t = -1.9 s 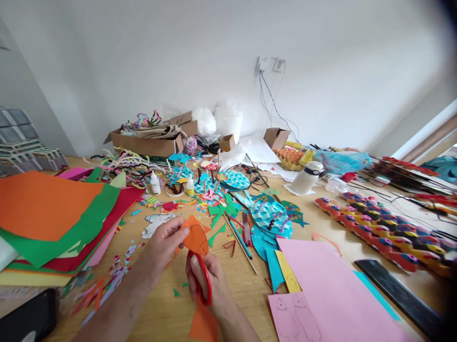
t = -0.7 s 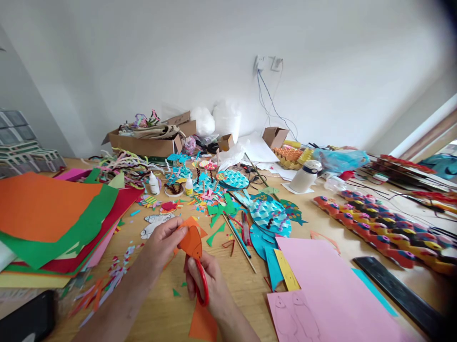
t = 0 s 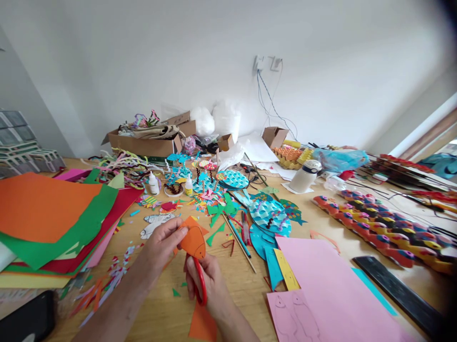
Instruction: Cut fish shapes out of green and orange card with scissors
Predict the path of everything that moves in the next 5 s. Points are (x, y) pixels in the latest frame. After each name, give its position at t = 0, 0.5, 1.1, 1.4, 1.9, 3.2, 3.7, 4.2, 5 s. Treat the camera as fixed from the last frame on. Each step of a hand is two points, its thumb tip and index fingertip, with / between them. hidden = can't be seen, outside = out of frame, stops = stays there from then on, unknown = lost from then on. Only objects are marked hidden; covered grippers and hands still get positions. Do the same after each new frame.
orange card fish: (193, 239) (192, 242) (192, 245) (191, 246) (189, 248) (186, 252) (182, 256) (176, 259) (165, 265)
red-handled scissors: (199, 276) (200, 278) (200, 279) (200, 280) (198, 280) (197, 280) (195, 279) (190, 277) (195, 242)
left hand: (190, 227)/(189, 238) (190, 230)/(189, 240) (191, 231)/(186, 243) (189, 232)/(184, 242) (187, 233)/(183, 243) (187, 232)/(181, 245) (183, 236)/(179, 247) unknown
right hand: (186, 254)/(180, 273) (186, 253)/(182, 273) (185, 254)/(184, 272) (187, 253)/(189, 275) (189, 255)/(188, 277) (187, 255)/(186, 274) (183, 258)/(186, 277) (178, 262)/(186, 281) (171, 251)/(185, 247)

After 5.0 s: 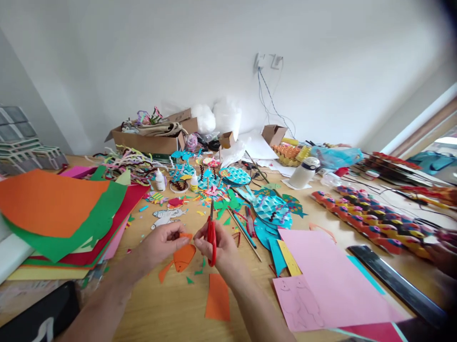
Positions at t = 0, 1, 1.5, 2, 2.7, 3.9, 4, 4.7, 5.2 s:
orange card fish: (184, 255) (195, 193) (197, 182) (194, 182) (187, 186) (183, 184) (183, 184) (187, 185) (189, 186)
red-handled scissors: (211, 233) (226, 196) (225, 188) (221, 190) (220, 193) (213, 226) (214, 226) (217, 227) (220, 227)
left hand: (191, 238)/(183, 244) (208, 193)/(207, 191) (210, 186)/(209, 186) (205, 188)/(206, 190) (201, 189)/(201, 189) (202, 188)/(202, 189) (202, 188)/(203, 190) (207, 188)/(205, 192) (208, 190)/(207, 193)
right hand: (191, 241)/(202, 238) (213, 191)/(218, 191) (212, 186)/(218, 187) (207, 188)/(213, 188) (203, 193)/(210, 192) (204, 220)/(209, 236) (203, 220)/(209, 236) (205, 218)/(207, 236) (210, 219)/(207, 237)

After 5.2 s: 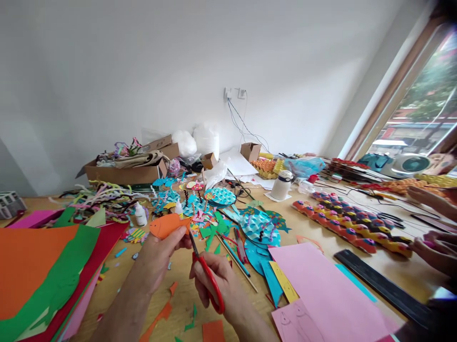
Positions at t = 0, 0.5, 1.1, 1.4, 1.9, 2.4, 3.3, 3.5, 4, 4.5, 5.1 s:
orange card fish: (167, 225) (168, 225) (169, 226) (170, 226) (173, 228) (175, 230) (177, 231) (179, 229) (177, 231) (176, 242) (180, 252)
red-handled scissors: (204, 267) (204, 268) (204, 268) (205, 269) (207, 271) (208, 272) (209, 274) (210, 273) (210, 273) (210, 272) (215, 273)
left hand: (188, 226)/(188, 228) (188, 227)/(188, 228) (189, 227)/(189, 230) (190, 229)/(190, 232) (191, 231)/(193, 235) (194, 234)/(195, 238) (195, 234)/(196, 238) (191, 228)/(192, 230) (190, 231)/(188, 228) (182, 244)/(189, 236) (190, 240)/(188, 249)
right hand: (191, 260)/(191, 281) (191, 260)/(192, 282) (192, 260)/(196, 282) (192, 261)/(198, 282) (193, 265)/(201, 284) (196, 269)/(204, 286) (199, 268)/(209, 286) (201, 266)/(210, 285) (202, 266)/(214, 286) (207, 270)/(215, 283) (206, 271)/(216, 287)

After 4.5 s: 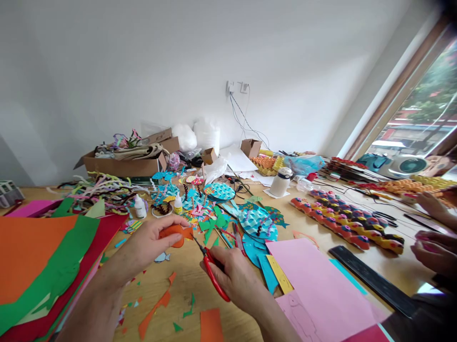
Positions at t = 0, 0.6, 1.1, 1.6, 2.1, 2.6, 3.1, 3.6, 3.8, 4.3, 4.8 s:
orange card fish: (176, 234) (180, 243) (189, 243) (194, 245) (196, 247) (196, 248) (197, 249) (197, 251) (198, 251) (173, 250) (172, 265)
red-handled scissors: (209, 263) (214, 264) (214, 261) (213, 260) (214, 263) (214, 264) (215, 267) (215, 268) (215, 269) (204, 278) (210, 253)
left hand: (183, 235)/(189, 228) (191, 232)/(188, 240) (198, 227)/(196, 234) (202, 228)/(200, 236) (204, 229)/(198, 240) (205, 230)/(197, 240) (205, 231)/(199, 241) (206, 235)/(200, 243) (207, 234)/(201, 242) (184, 236)/(179, 240) (181, 253)/(179, 252)
right hand: (206, 261)/(214, 273) (206, 261)/(215, 277) (204, 257)/(208, 275) (205, 253)/(205, 272) (206, 254)/(202, 274) (205, 254)/(201, 276) (203, 255)/(206, 277) (204, 255)/(205, 277) (201, 255)/(206, 278) (194, 269)/(195, 294) (197, 259)/(203, 260)

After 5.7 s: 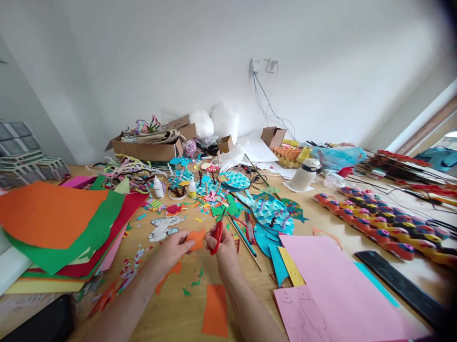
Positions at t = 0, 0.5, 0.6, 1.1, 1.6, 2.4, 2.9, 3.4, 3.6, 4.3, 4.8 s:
orange card fish: (195, 239) (192, 236) (191, 233) (201, 231) (198, 223) (187, 199) (179, 188) (168, 187) (163, 183) (175, 189) (179, 190)
red-handled scissors: (218, 232) (219, 232) (219, 232) (220, 232) (223, 231) (217, 205) (213, 194) (208, 192) (199, 208) (204, 229) (207, 230)
left hand: (199, 241)/(194, 246) (191, 233)/(185, 244) (189, 230)/(183, 241) (201, 234)/(198, 235) (204, 230)/(202, 229) (201, 207)/(198, 209) (195, 194)/(190, 199) (183, 189)/(182, 196) (183, 186)/(180, 188) (195, 193)/(193, 196) (199, 196)/(197, 198)
right hand: (206, 234)/(212, 233) (206, 234)/(213, 233) (206, 234)/(213, 233) (204, 235)/(211, 231) (207, 233)/(214, 230) (197, 212)/(208, 204) (194, 197)/(204, 194) (192, 192)/(197, 192) (189, 200)/(191, 214) (192, 220)/(199, 238) (194, 221)/(202, 242)

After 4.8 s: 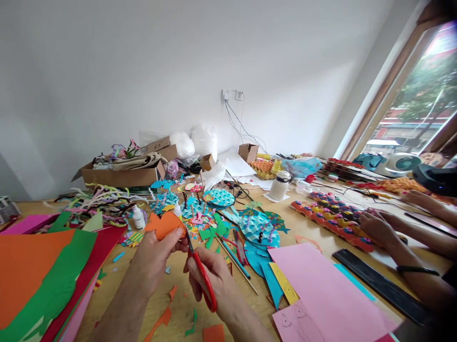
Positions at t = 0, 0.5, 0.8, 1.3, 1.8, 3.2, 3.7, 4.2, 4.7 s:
orange card fish: (165, 224) (168, 225) (170, 225) (177, 231) (174, 227) (177, 228) stops
red-handled scissors: (199, 264) (200, 265) (202, 266) (217, 239) (213, 241) (207, 269) stops
left hand: (187, 227)/(185, 230) (189, 229)/(187, 233) (192, 229)/(188, 233) (194, 236)/(192, 243) (193, 234)/(190, 241) (197, 234)/(196, 237) stops
right hand: (184, 257)/(194, 280) (188, 257)/(193, 280) (190, 256)/(188, 278) (195, 240)/(203, 237) (196, 239)/(199, 241) (198, 262)/(191, 281) (200, 264)/(193, 282) stops

